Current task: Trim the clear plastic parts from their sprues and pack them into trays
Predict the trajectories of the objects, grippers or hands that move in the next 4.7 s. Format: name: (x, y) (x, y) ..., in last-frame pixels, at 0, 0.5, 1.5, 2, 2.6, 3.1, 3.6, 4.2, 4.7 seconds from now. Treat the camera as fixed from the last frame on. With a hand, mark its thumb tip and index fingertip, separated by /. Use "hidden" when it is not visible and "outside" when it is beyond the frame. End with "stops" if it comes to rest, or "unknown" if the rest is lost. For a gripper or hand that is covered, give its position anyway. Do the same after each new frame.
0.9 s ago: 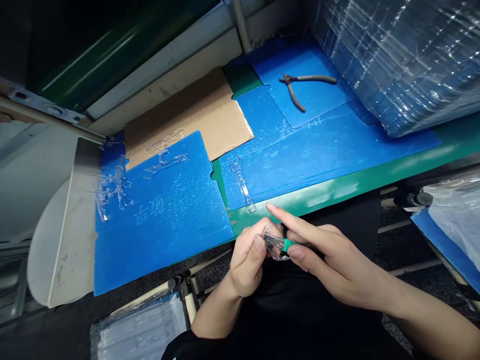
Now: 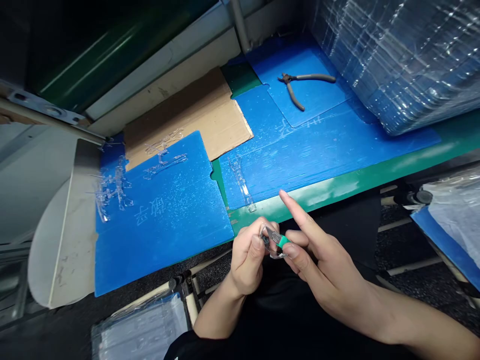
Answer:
green utility knife: (283, 242) (284, 216) (321, 230) (347, 222) (431, 241) (407, 227) (370, 263) (373, 267) (412, 234)
clear plastic part: (268, 240) (269, 244) (252, 196) (288, 187) (346, 186) (296, 201) (280, 218) (285, 226) (317, 245)
left hand: (255, 235)/(272, 252) (258, 235)/(276, 251) (238, 175)/(237, 154) (289, 179)/(273, 148) (341, 178)/(340, 139) (319, 211)/(330, 217) (301, 225)/(309, 231) (309, 237)/(313, 241) (380, 313)/(351, 286)
right hand: (286, 241)/(282, 188) (284, 219)/(287, 180) (288, 228)/(288, 235) (308, 217)/(312, 209) (395, 223)/(380, 223) (376, 230)/(377, 205) (355, 258)/(377, 284) (358, 265)/(380, 289) (363, 233)/(380, 235)

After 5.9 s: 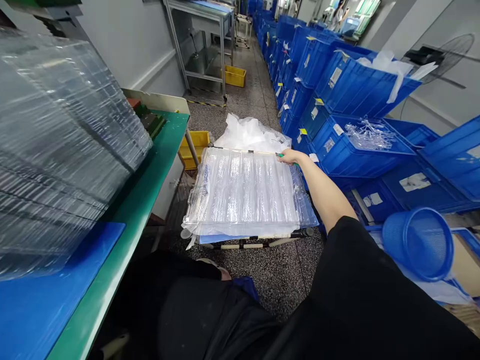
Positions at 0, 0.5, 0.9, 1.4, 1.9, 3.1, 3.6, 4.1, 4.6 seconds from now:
green utility knife: (281, 155) (248, 195) (175, 284) hidden hidden hidden hidden hidden hidden

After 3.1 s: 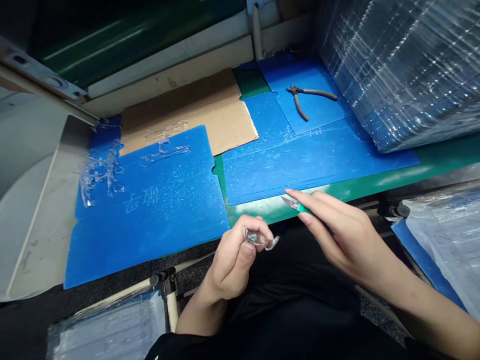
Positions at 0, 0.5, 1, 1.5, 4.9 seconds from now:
green utility knife: (301, 208) (289, 244) (299, 252) (294, 251) (232, 196)
clear plastic part: (257, 238) (269, 243) (270, 247) (270, 250) hidden
left hand: (254, 245)/(271, 238) (266, 247)/(280, 250) (271, 251)/(283, 256) (272, 251)/(284, 256) unknown
right hand: (303, 216)/(285, 193) (298, 248)/(277, 219) (310, 255)/(285, 226) (308, 257)/(281, 228) (227, 203)/(226, 188)

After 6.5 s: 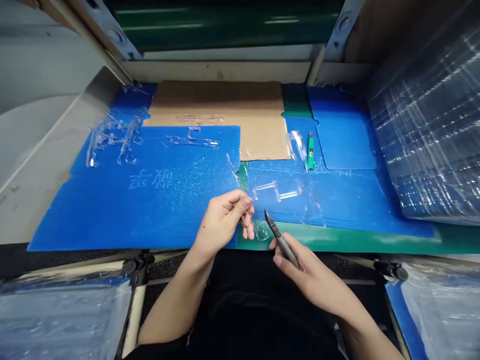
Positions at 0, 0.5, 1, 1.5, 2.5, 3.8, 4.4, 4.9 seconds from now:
grey-handled side cutters: (280, 241) (276, 246) (278, 245) (280, 241) (293, 237) (311, 250) (301, 253) (305, 254)
clear plastic part: (247, 196) (255, 209) (257, 207) (261, 208) (280, 207) (264, 193) stops
clear plastic part: (306, 180) (315, 202) (312, 198) (318, 200) (335, 208) (310, 211) (293, 218) (297, 220)
clear zigzag plastic sprue: (277, 190) (283, 211) (283, 208) (288, 209) (303, 205) (331, 209) (316, 218) (320, 225)
left hand: (256, 195)/(251, 212) (258, 212)/(254, 229) (260, 210)/(256, 226) (265, 211)/(259, 228) (288, 207)/(274, 226) (309, 214)/(293, 224) (296, 223)/(282, 232) (299, 225)/(285, 236)
right hand: (273, 253)/(272, 253) (268, 261)/(271, 263) (272, 263)/(272, 262) (273, 257)/(274, 260) (285, 254)/(288, 258) (301, 268)/(299, 269) (294, 274)/(292, 274) (299, 274)/(297, 275)

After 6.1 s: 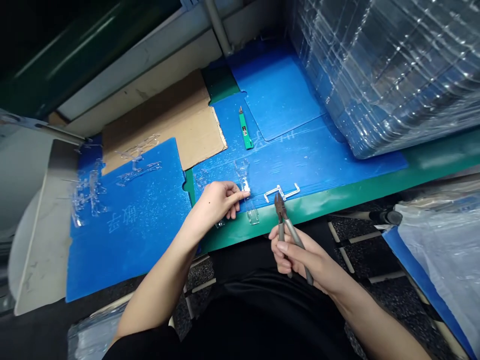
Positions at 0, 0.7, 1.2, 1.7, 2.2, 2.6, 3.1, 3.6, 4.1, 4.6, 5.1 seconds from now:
green utility knife: (245, 129) (245, 129) (245, 129) (235, 123) (239, 236) (241, 254) (244, 255) (247, 254) (253, 248) (241, 247) (223, 273)
grey-handled side cutters: (284, 223) (305, 208) (281, 99) stops
clear plastic part: (247, 190) (240, 196) (240, 196) (197, 199) (172, 257) (187, 252) (191, 248) (192, 249) (193, 247) (201, 268) (205, 272)
left hand: (253, 191)/(238, 203) outside (190, 190)/(179, 200) (209, 199)/(207, 193) (178, 263)/(189, 256) (204, 255)/(205, 254) (208, 254)/(209, 251) (211, 255)/(212, 253) (215, 252)/(215, 253) (184, 267)/(209, 270) (188, 274)/(209, 276)
right hand: (276, 241)/(274, 238) (283, 226)/(287, 213) (270, 105)/(285, 95) (224, 125)/(232, 120) (229, 245)/(224, 243) (236, 264)/(220, 249) (236, 264)/(223, 251) (240, 263)/(227, 251) (244, 254)/(236, 242) (240, 260)/(219, 243) (224, 284)/(203, 257)

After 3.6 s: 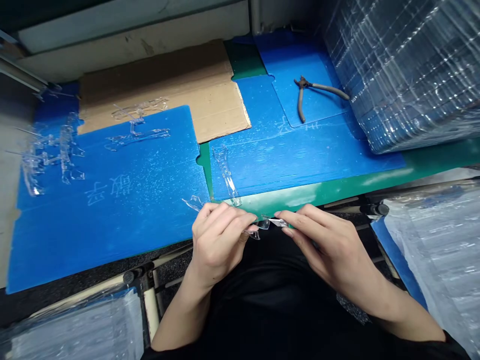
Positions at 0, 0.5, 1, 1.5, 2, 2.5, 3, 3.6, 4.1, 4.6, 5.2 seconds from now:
green utility knife: (289, 225) (291, 221) (286, 217) (275, 239) (275, 242) (283, 213) (297, 216) (284, 212) (277, 234) (277, 237) (290, 203)
clear plastic part: (233, 218) (232, 217) (252, 233) (257, 237) (257, 241) (259, 245) (220, 204) (208, 199) (196, 209) (206, 219) (221, 234)
left hand: (256, 224)/(255, 222) (257, 222)/(258, 223) (241, 230)/(258, 237) (247, 236)/(259, 242) (247, 239)/(258, 246) (250, 244)/(266, 245) (186, 197)/(197, 185) (242, 209)/(243, 207) (239, 219)/(234, 218) (239, 238)/(234, 228) (246, 259)/(239, 248)
right hand: (289, 231)/(274, 220) (290, 223)/(278, 213) (290, 227)/(273, 209) (285, 246)/(268, 218) (283, 245)/(267, 216) (287, 220)/(273, 195) (274, 215)/(273, 219) (278, 219)/(274, 212) (276, 239)/(273, 242) (279, 243)/(276, 244) (291, 213)/(289, 213)

